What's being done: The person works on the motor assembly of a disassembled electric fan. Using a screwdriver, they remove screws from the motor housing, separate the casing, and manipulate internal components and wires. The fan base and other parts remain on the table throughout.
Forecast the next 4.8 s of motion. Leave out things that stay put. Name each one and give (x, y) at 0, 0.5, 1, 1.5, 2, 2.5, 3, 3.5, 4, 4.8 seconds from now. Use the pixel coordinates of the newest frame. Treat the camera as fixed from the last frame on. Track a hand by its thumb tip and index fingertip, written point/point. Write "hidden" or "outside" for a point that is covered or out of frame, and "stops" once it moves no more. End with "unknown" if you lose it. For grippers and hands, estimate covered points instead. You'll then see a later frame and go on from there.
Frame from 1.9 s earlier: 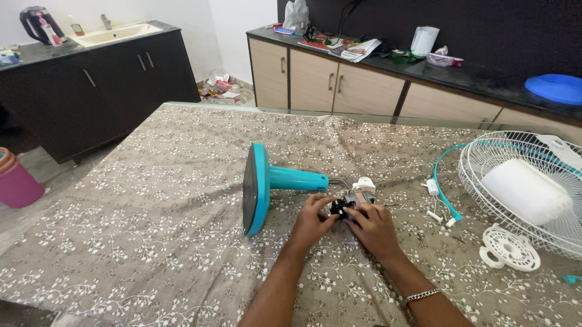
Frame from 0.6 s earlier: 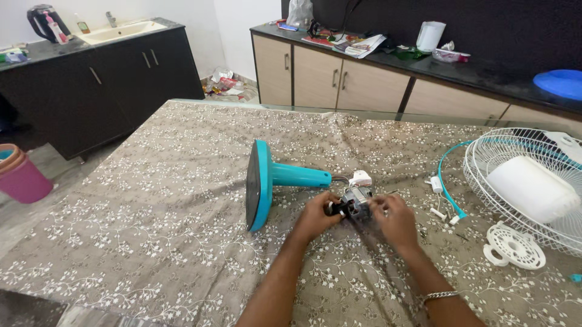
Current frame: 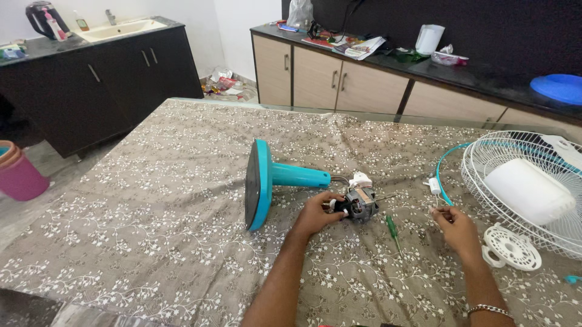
right hand: (433, 213)/(436, 214) (466, 210)/(471, 212) (430, 220)/(435, 217) (423, 226)/(427, 226) (428, 228)/(435, 228) (428, 220)/(432, 219) (361, 232)/(357, 227) (344, 233)/(342, 226) (348, 228)/(345, 222) (347, 228)/(346, 222)

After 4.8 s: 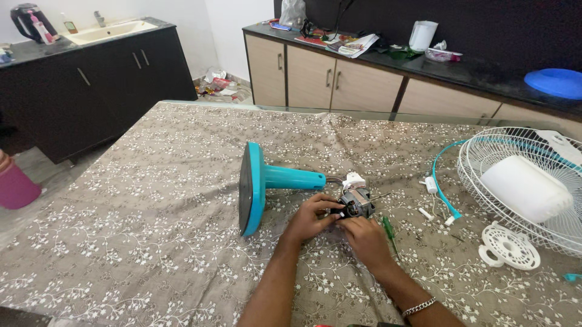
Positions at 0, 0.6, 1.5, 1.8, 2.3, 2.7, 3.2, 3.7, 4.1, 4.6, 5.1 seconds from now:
right hand: (343, 230)/(341, 223) (338, 230)/(342, 223) (346, 237)/(345, 231) (346, 238)/(352, 232) (345, 234)/(346, 229) (341, 236)/(345, 230) (346, 229)/(343, 222) (345, 226)/(343, 221) (344, 228)/(343, 221) (340, 229)/(344, 220) (337, 229)/(347, 227)

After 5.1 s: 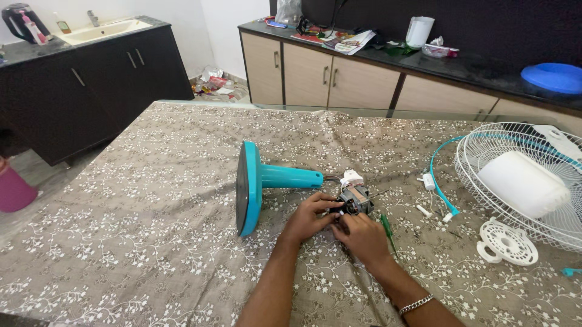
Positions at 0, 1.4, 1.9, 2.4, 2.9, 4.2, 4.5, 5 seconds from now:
green-handled screwdriver: (388, 231) (388, 231) (385, 227) (382, 224) (367, 234) (352, 237) (351, 236) (348, 229)
right hand: (335, 227)/(346, 226) (337, 226)/(346, 225) (348, 220)/(359, 226) (378, 224)/(383, 217) (363, 241)/(364, 237) (349, 240)/(354, 241) (349, 238)/(349, 235) (350, 233)/(353, 228)

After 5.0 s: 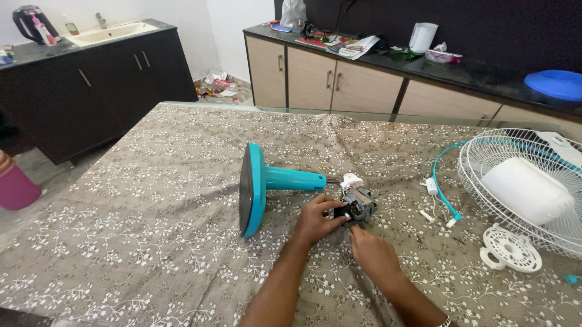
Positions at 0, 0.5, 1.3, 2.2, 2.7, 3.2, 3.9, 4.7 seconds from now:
green-handled screwdriver: (350, 232) (352, 235) (351, 232) (351, 230) (351, 231) (356, 241) stops

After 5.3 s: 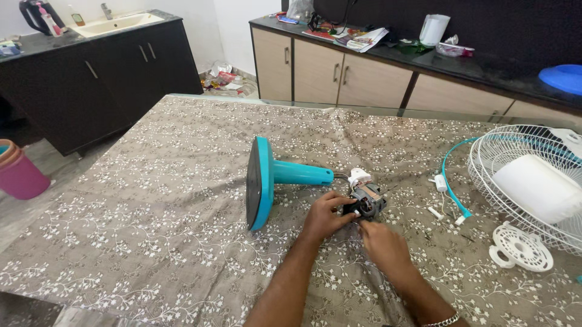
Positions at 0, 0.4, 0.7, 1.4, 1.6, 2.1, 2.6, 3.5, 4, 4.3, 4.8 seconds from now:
green-handled screwdriver: (360, 229) (358, 230) (362, 237) (432, 215) (429, 217) (426, 224) stops
left hand: (356, 217)/(354, 199) (356, 219)/(353, 202) (356, 217)/(355, 200) (354, 217)/(352, 194) (359, 221)/(352, 197) (339, 200)/(336, 197) (334, 193)/(329, 188) (353, 232)/(353, 211) (350, 232)/(352, 211) (347, 211)/(342, 201) (290, 172)/(283, 175)
right hand: (361, 230)/(361, 226) (360, 229)/(365, 235) (358, 227)/(359, 239) (427, 216)/(423, 207) (422, 219)/(421, 211) (367, 231)/(384, 194) (358, 232)/(371, 208) (377, 226)/(378, 218) (375, 220)/(378, 220) (379, 216)/(386, 217) (358, 201)/(382, 180)

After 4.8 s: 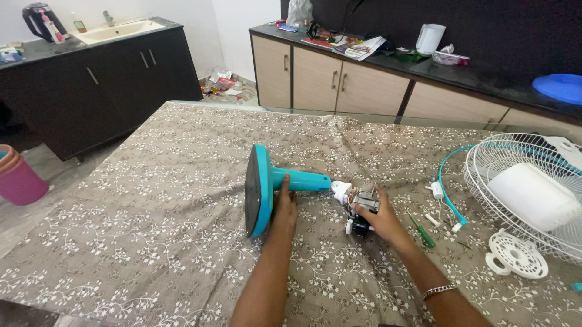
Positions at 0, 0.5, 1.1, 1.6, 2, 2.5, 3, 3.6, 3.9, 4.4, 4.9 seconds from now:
metal fan motor with white bracket: (364, 210) (366, 216) (362, 223) (364, 220) stops
teal fan base with stand: (274, 184) (273, 182) (246, 181) (259, 178) stops
left hand: (287, 178)/(281, 181) (295, 179)/(285, 176) (269, 176)/(267, 170) (277, 173)/(269, 173) (294, 188)/(283, 188) (328, 192)/(319, 188) (327, 194)/(322, 185) (327, 193)/(325, 183) (328, 191)/(326, 180) (343, 206)/(326, 197) (348, 202)/(335, 199)
right hand: (355, 208)/(378, 187) (359, 224)/(370, 198) (356, 233)/(365, 207) (356, 227)/(367, 203) (372, 212)/(383, 203) (378, 228)/(381, 244) (377, 233)/(376, 243) (375, 234)/(376, 250) (373, 235)/(370, 247) (373, 231)/(371, 246) (372, 231)/(366, 243)

